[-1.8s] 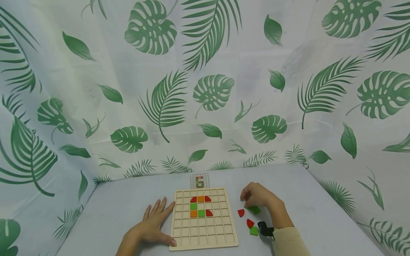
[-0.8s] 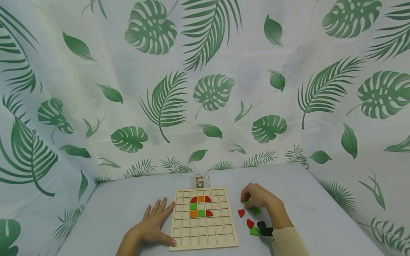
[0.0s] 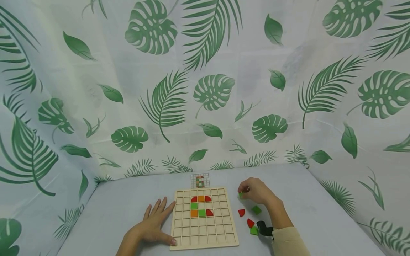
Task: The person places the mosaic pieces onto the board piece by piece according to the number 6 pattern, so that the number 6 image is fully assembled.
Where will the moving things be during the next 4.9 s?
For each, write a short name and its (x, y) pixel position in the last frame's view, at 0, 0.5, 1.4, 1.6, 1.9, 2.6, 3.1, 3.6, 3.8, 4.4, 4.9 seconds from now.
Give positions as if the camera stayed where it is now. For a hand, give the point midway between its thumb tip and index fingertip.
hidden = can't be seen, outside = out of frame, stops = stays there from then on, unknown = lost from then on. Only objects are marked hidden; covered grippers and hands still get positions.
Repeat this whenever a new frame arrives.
green square tile: (242, 196) (232, 192) (216, 195) (213, 196) (210, 197) (205, 203) (202, 207) (201, 212) (201, 214) (196, 221) (195, 221)
right hand: (247, 195) (238, 191) (223, 195) (220, 196) (217, 198) (211, 203) (209, 207) (207, 211) (207, 214) (202, 221) (201, 223)

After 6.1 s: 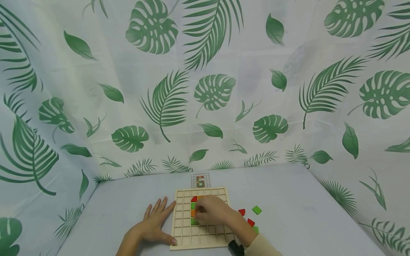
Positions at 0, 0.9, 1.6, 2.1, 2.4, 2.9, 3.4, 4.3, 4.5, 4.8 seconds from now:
green square tile: (257, 210) (257, 210) (257, 210) (257, 210) (257, 210) (257, 210) (256, 209) (252, 207) (248, 201) (248, 199)
right hand: (202, 215) (229, 192) (242, 194) (252, 199) (253, 200) (259, 206) (262, 210) (258, 205) (256, 201) (254, 198)

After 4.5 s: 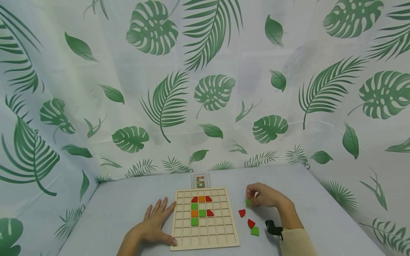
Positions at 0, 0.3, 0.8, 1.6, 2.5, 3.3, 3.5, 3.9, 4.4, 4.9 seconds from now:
green square tile: (249, 202) (248, 199) (240, 190) (229, 188) (216, 199) (212, 212) (211, 215) (211, 219) stops
right hand: (256, 202) (254, 198) (245, 190) (236, 189) (223, 200) (218, 213) (218, 215) (218, 219) stops

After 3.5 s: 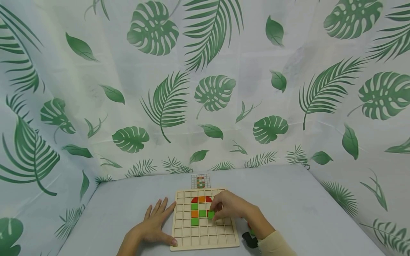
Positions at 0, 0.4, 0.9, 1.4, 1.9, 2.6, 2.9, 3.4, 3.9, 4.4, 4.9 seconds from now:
right hand: (218, 215) (218, 220) (218, 221) (217, 221) (218, 222) (219, 222) (218, 222) (222, 210) (236, 199) (242, 200) (245, 203)

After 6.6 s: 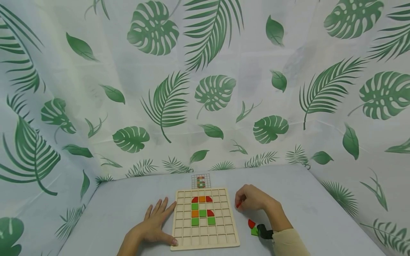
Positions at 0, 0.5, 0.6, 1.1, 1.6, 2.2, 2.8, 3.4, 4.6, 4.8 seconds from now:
red quarter-circle tile: (239, 204) (232, 197) (230, 196) (222, 196) (214, 199) (206, 206) (199, 215) (196, 227) (195, 230) (195, 230)
right hand: (245, 207) (235, 199) (234, 198) (225, 198) (218, 200) (211, 205) (204, 213) (201, 224) (201, 229) (201, 231)

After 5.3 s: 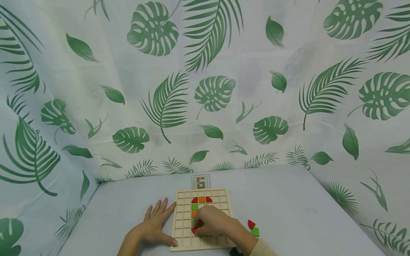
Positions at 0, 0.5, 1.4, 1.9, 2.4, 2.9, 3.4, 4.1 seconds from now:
green square tile: (255, 232) (255, 232) (255, 232) (255, 232) (255, 232) (251, 228) (249, 223) (232, 209)
red quarter-circle tile: (251, 224) (251, 224) (251, 224) (251, 224) (251, 224) (248, 223) (243, 224) (241, 223)
right hand: (202, 233) (203, 233) (226, 199) (245, 207) (259, 226) (256, 225) (255, 223) (237, 209)

